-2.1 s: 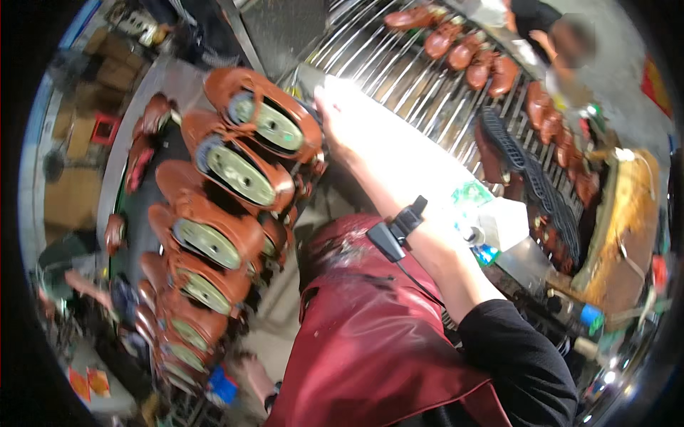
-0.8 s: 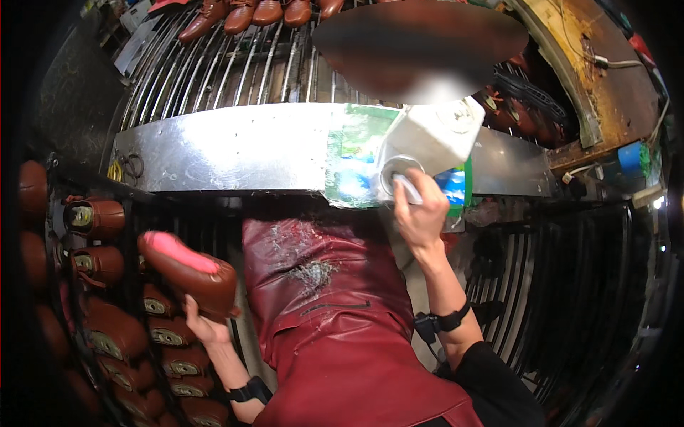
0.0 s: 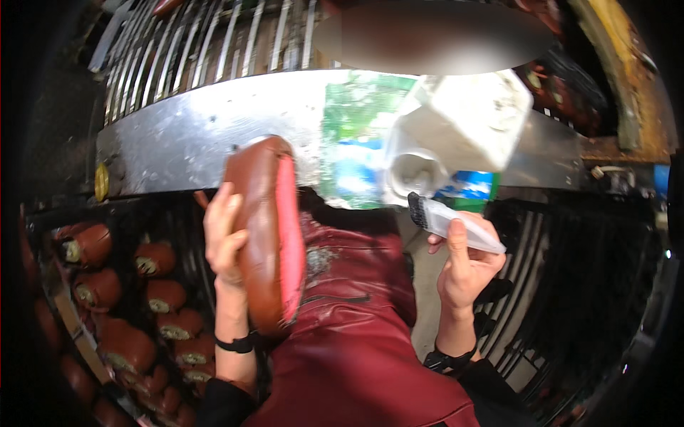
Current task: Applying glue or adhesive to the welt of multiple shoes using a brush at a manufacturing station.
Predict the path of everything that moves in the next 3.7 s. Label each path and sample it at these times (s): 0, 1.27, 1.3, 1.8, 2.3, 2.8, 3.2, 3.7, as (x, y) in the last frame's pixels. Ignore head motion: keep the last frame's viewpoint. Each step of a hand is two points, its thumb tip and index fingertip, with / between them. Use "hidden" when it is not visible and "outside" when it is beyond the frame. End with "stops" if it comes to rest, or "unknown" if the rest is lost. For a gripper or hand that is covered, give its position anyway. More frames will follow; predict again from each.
white glue brush with black bristles: (453, 223) (324, 302) (325, 317) (344, 283) (360, 198) (444, 194) (425, 188) (365, 248)
brown leather shoe: (265, 235) (253, 241) (254, 241) (254, 251) (223, 172) (236, 152) (298, 218) (275, 233)
left hand: (245, 231)/(239, 228) (257, 217)/(251, 203) (257, 216)/(251, 202) (258, 206)/(253, 177) (263, 174)/(246, 119) (234, 226)/(219, 157) (274, 263)/(264, 207) (252, 247)/(268, 200)
right hand: (453, 221)/(453, 216) (325, 302)/(319, 290) (323, 323)/(316, 312) (351, 285)/(346, 271) (359, 220)/(354, 185) (448, 193)/(446, 183) (453, 173)/(434, 183) (379, 248)/(373, 240)

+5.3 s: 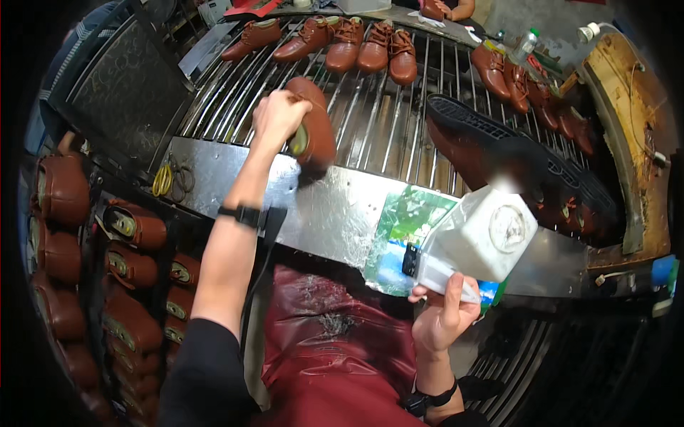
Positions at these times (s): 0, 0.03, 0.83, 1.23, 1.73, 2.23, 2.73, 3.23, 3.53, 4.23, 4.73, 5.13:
white glue brush with black bristles: (438, 275) (437, 274) (455, 288) (445, 278) (373, 279) (363, 228) (368, 335) (371, 334) (379, 323) (453, 280) (430, 265) (383, 316)
brown leather shoe: (310, 123) (307, 116) (323, 139) stops
brown leather shoe: (184, 270) (184, 270) (184, 270) (237, 278) (309, 271) (308, 275) (315, 282) (317, 284) (325, 263) (313, 226) (345, 285) (335, 289)
left hand: (309, 106)/(291, 101) (311, 102)/(293, 98) (177, 252)/(183, 250) (225, 309)/(234, 278) (302, 272)/(299, 262) (302, 269)/(301, 259) (311, 265)/(307, 247) (315, 262)/(314, 236) (313, 245)/(314, 206) (293, 270)/(286, 220) (311, 304)/(323, 272) (305, 285)/(327, 265)
right hand: (459, 276)/(450, 279) (458, 275)/(448, 278) (464, 286)/(462, 279) (445, 273)/(447, 271) (383, 272)/(377, 269) (367, 220)/(363, 224) (361, 336)/(361, 324) (375, 342)/(369, 325) (380, 343)/(377, 320) (460, 281)/(458, 277) (461, 263)/(448, 261) (394, 316)/(389, 315)

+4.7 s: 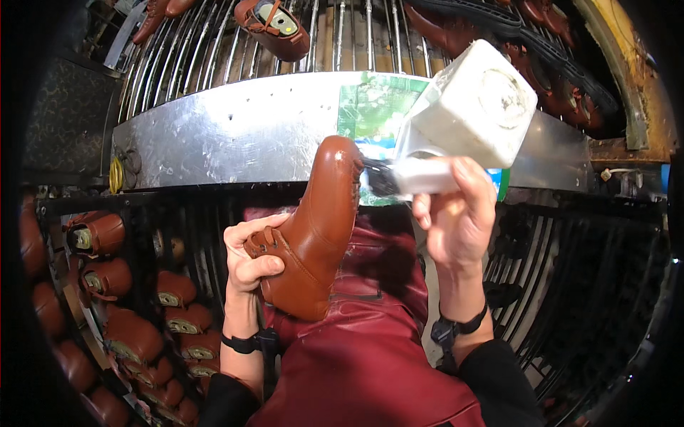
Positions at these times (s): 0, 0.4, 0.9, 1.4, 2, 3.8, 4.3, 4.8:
white glue brush with black bristles: (419, 176) (370, 260) (353, 295) (384, 288) (394, 173) (413, 189) (318, 143) (329, 238)
brown leather shoe: (310, 230) (302, 233) (287, 215) (286, 201) (222, 93) (255, 62) stops
brown leather shoe: (96, 234) (96, 234) (96, 234) (96, 234) (96, 234) (260, 231) (264, 222) (267, 229)
left hand: (280, 264)/(287, 217) (265, 241)/(290, 207) (249, 205)/(266, 190) (241, 182)/(271, 168) (201, 79)/(202, 74) (240, 228)/(236, 209) (270, 223)/(263, 218) (268, 218)/(260, 210)
right hand: (463, 167)/(443, 166) (385, 259)/(378, 257) (355, 301)/(361, 285) (382, 316)/(375, 266) (419, 170)/(403, 174) (429, 178)/(420, 177) (311, 138)/(312, 140) (325, 246)/(322, 240)

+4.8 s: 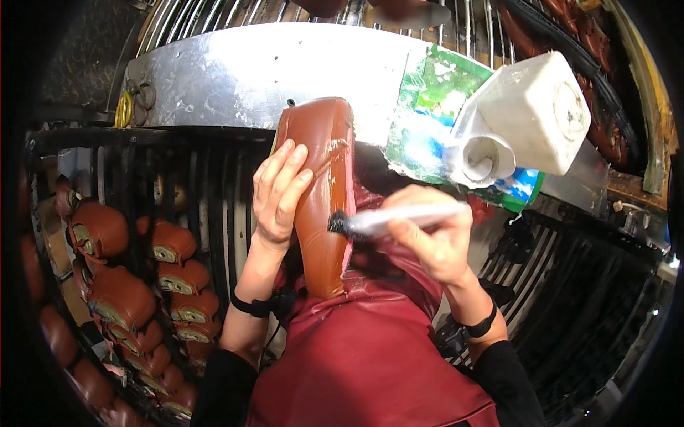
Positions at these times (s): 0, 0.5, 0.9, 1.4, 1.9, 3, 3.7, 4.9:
white glue brush with black bristles: (395, 218) (424, 241) (442, 207) (500, 201) (490, 158) (418, 298) (462, 302) (487, 156)
brown leather shoe: (318, 195) (332, 194) (341, 187) (346, 139) (297, 49) (335, 181) (335, 161) outside
left hand: (311, 181)/(308, 170) (319, 175)/(321, 147) (324, 170)/(325, 134) (304, 131)/(318, 71) (290, 122)/(266, 47) (304, 186)/(319, 149) (287, 153)/(319, 141) (225, 24)/(196, 38)
right hand: (389, 225)/(386, 218) (424, 236)/(421, 222) (457, 202)/(446, 195) (504, 249)/(498, 193) (495, 163)/(489, 156) (419, 302)/(418, 290) (455, 330)/(458, 287) (514, 159)/(499, 143)

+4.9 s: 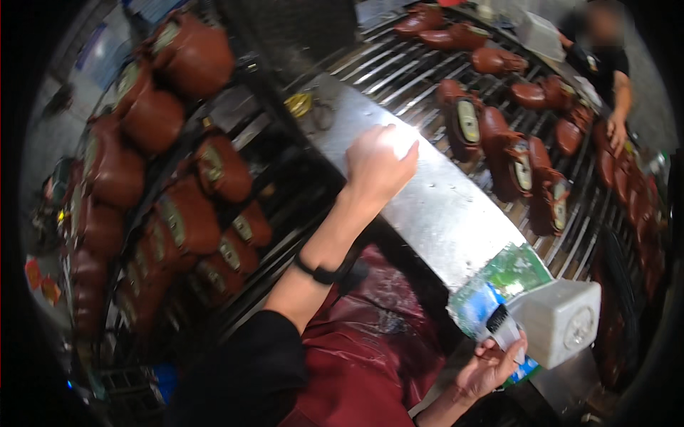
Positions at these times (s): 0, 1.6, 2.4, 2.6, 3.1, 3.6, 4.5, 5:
white glue brush with black bristles: (507, 333) (474, 280) (434, 363) (452, 344) (482, 352) (506, 332) (484, 341) (409, 380)
brown leather shoe: (222, 165) (403, 285) (408, 296) (414, 298) (446, 277) (465, 202) (418, 305) (414, 290)
left hand: (418, 142)/(392, 129) (396, 279)/(402, 273) (408, 281)/(422, 264) (413, 282)/(432, 262) (438, 268)/(466, 227) (425, 235)/(438, 188) (386, 298)/(413, 282) (391, 274)/(411, 260)
right hand: (522, 343)/(520, 329) (476, 274)/(472, 272) (431, 366)/(428, 357) (461, 350)/(458, 340) (469, 372)/(484, 349) (511, 336)/(511, 332) (498, 347)/(493, 340) (401, 384)/(408, 378)

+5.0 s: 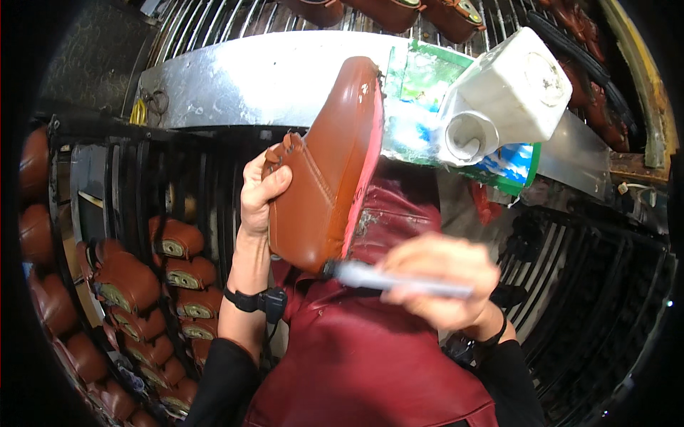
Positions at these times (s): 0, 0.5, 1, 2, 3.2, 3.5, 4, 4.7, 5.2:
white glue brush with black bristles: (395, 280) (418, 254) (450, 73) (468, 123) (469, 152) (389, 152) (369, 97) (389, 192) (402, 155)
brown leather shoe: (326, 169) (321, 146) (330, 130) (268, 3) stops
brown leather shoe: (178, 238) (178, 238) (178, 238) (178, 238) (256, 177) (308, 171) (305, 173) (319, 172) (320, 122)
left hand: (284, 171)/(301, 141) (277, 123)/(303, 113) (291, 132)/(310, 109) (266, 37)/(240, 36) (241, 163)/(246, 133) (299, 169)/(296, 160) (297, 167)/(293, 157) (307, 153)/(303, 125) (293, 119)/(294, 67)
right hand: (388, 292)/(392, 279) (414, 276)/(414, 245) (444, 77)/(438, 55) (501, 125)/(479, 114) (492, 147)/(477, 145) (401, 146)/(396, 138) (368, 86)/(367, 92) (404, 201)/(393, 186) (407, 214)/(405, 152)

